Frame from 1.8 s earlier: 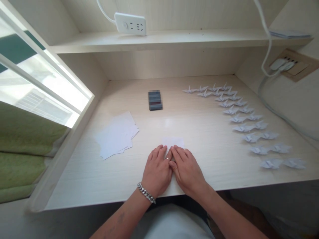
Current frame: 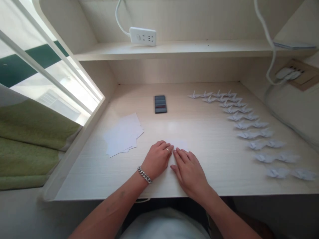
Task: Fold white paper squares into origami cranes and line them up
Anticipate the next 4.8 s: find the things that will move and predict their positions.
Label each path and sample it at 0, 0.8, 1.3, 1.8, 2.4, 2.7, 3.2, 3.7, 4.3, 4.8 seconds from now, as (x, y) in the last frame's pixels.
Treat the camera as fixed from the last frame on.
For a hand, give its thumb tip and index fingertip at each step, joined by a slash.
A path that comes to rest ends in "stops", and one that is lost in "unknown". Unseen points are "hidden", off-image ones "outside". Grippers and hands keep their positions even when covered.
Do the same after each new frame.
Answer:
white origami paper square: (178, 145) (180, 145) (181, 144) (175, 145) (169, 143) (172, 140) (168, 131) (168, 127) (168, 131) (167, 135)
left hand: (171, 152)/(175, 150) (175, 151)/(174, 153) (176, 146)/(176, 148) (170, 135)/(168, 140) (166, 136)/(168, 139) (157, 134)/(159, 138) (162, 126)/(162, 130) (169, 131)/(166, 129) (168, 129)/(167, 130) (162, 128)/(162, 127)
right hand: (175, 165)/(175, 151) (184, 152)/(181, 148) (184, 147)/(181, 148) (176, 138)/(175, 142) (170, 136)/(170, 139) (173, 135)/(173, 138) (175, 126)/(176, 131) (175, 128)/(174, 131) (177, 130)/(175, 129) (176, 132)/(175, 133)

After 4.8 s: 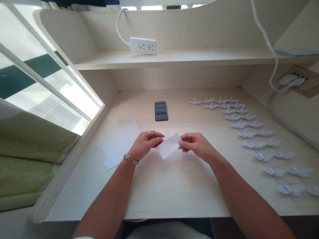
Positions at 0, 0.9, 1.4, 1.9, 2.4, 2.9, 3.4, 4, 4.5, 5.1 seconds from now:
white origami paper square: (168, 146) (164, 151) (165, 152) (165, 149) (165, 150) (166, 150) (165, 150) (165, 149) (165, 145) (164, 141)
left hand: (163, 139)/(164, 138) (167, 144)/(169, 142) (169, 145)/(170, 147) (165, 140)/(169, 139) (171, 145)/(170, 142) (170, 142)/(170, 141) (169, 141)/(170, 138) (169, 141)/(168, 136) stops
right hand: (178, 143)/(177, 144) (175, 146)/(172, 142) (176, 144)/(173, 143) (174, 144)/(172, 143) (171, 145)/(171, 144) (170, 145)/(170, 144) (170, 145)/(170, 143) (169, 145)/(170, 143) (171, 143)/(171, 141) (171, 146)/(171, 140)

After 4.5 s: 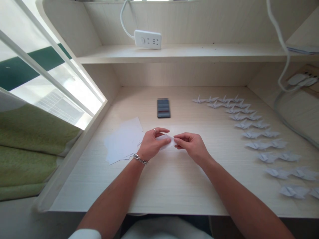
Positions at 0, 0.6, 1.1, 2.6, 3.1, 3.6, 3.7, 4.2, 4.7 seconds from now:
left hand: (173, 140)/(169, 132) (173, 141)/(169, 134) (172, 140)/(168, 133) (171, 136)/(169, 143) (172, 140)/(170, 142) (172, 141)/(170, 143) (172, 141)/(170, 143) (173, 142)/(172, 145) (168, 135)/(166, 138)
right hand: (174, 140)/(173, 138) (173, 143)/(173, 137) (175, 138)/(174, 137) (173, 142)/(172, 144) (174, 142)/(172, 141) (174, 140)/(173, 140) (174, 141)/(173, 140) (174, 143)/(174, 146) (176, 141)/(176, 144)

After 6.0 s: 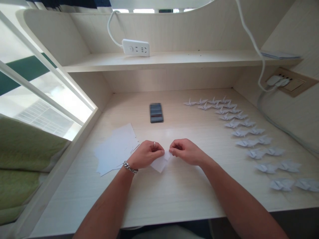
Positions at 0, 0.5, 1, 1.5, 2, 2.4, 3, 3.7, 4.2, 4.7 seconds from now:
white origami paper square: (160, 162) (165, 159) (166, 149) (163, 152) (164, 152) (163, 151) (163, 152) (162, 150) (164, 148) (162, 144)
left hand: (163, 152)/(164, 156) (165, 150)/(167, 148) (164, 148)/(164, 149) (161, 145)/(162, 144) (164, 147)/(164, 144) (164, 144)/(163, 141) (165, 143)/(164, 142) (165, 144)/(164, 140) (166, 144)/(165, 140) (166, 145)/(163, 137)
right hand: (171, 150)/(172, 154) (174, 150)/(176, 153) (170, 144)/(169, 146) (171, 148)/(167, 144) (167, 147)/(167, 146) (166, 147)/(167, 145) (166, 148)/(167, 147) (166, 147)/(167, 146) (166, 146)/(167, 146) (168, 145)/(168, 143)

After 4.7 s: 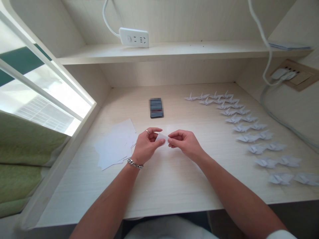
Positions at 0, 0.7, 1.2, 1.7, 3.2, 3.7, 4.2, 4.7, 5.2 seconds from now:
white origami paper square: (162, 139) (162, 138) (163, 140) (162, 140) (166, 146) (168, 147) (158, 138) (169, 152) (173, 150)
left hand: (166, 140)/(163, 132) (167, 138)/(164, 136) (167, 140)/(165, 137) (165, 138)/(163, 138) (166, 138)/(165, 142) (168, 139)/(166, 142) (158, 132)/(156, 135) (165, 145)/(166, 149) (166, 146)/(167, 150)
right hand: (168, 140)/(168, 138) (169, 137)/(167, 137) (168, 139)/(166, 140) (170, 142)/(168, 139) (168, 140)/(169, 144) (169, 142)/(170, 145) (174, 138)/(174, 140) (170, 141)/(171, 143) (172, 138)/(173, 140)

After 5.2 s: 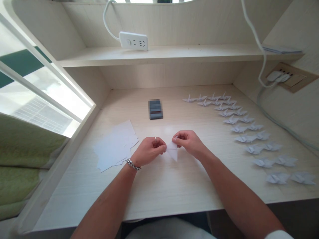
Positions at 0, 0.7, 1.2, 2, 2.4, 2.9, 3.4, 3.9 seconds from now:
white origami paper square: (172, 151) (166, 135) (164, 137) (166, 138) (165, 137) (166, 137) (166, 137) (169, 137)
left hand: (166, 147)/(166, 151) (167, 139)/(165, 141) (167, 140)/(167, 141) (166, 140)/(165, 138) (164, 137)/(164, 136) (163, 138)/(165, 136) (164, 137)/(166, 135) (165, 137)/(168, 133)
right hand: (172, 139)/(173, 141) (167, 140)/(167, 140) (168, 141)/(167, 141) (168, 141)/(164, 140) (169, 138)/(164, 139) (169, 137)/(165, 139) stops

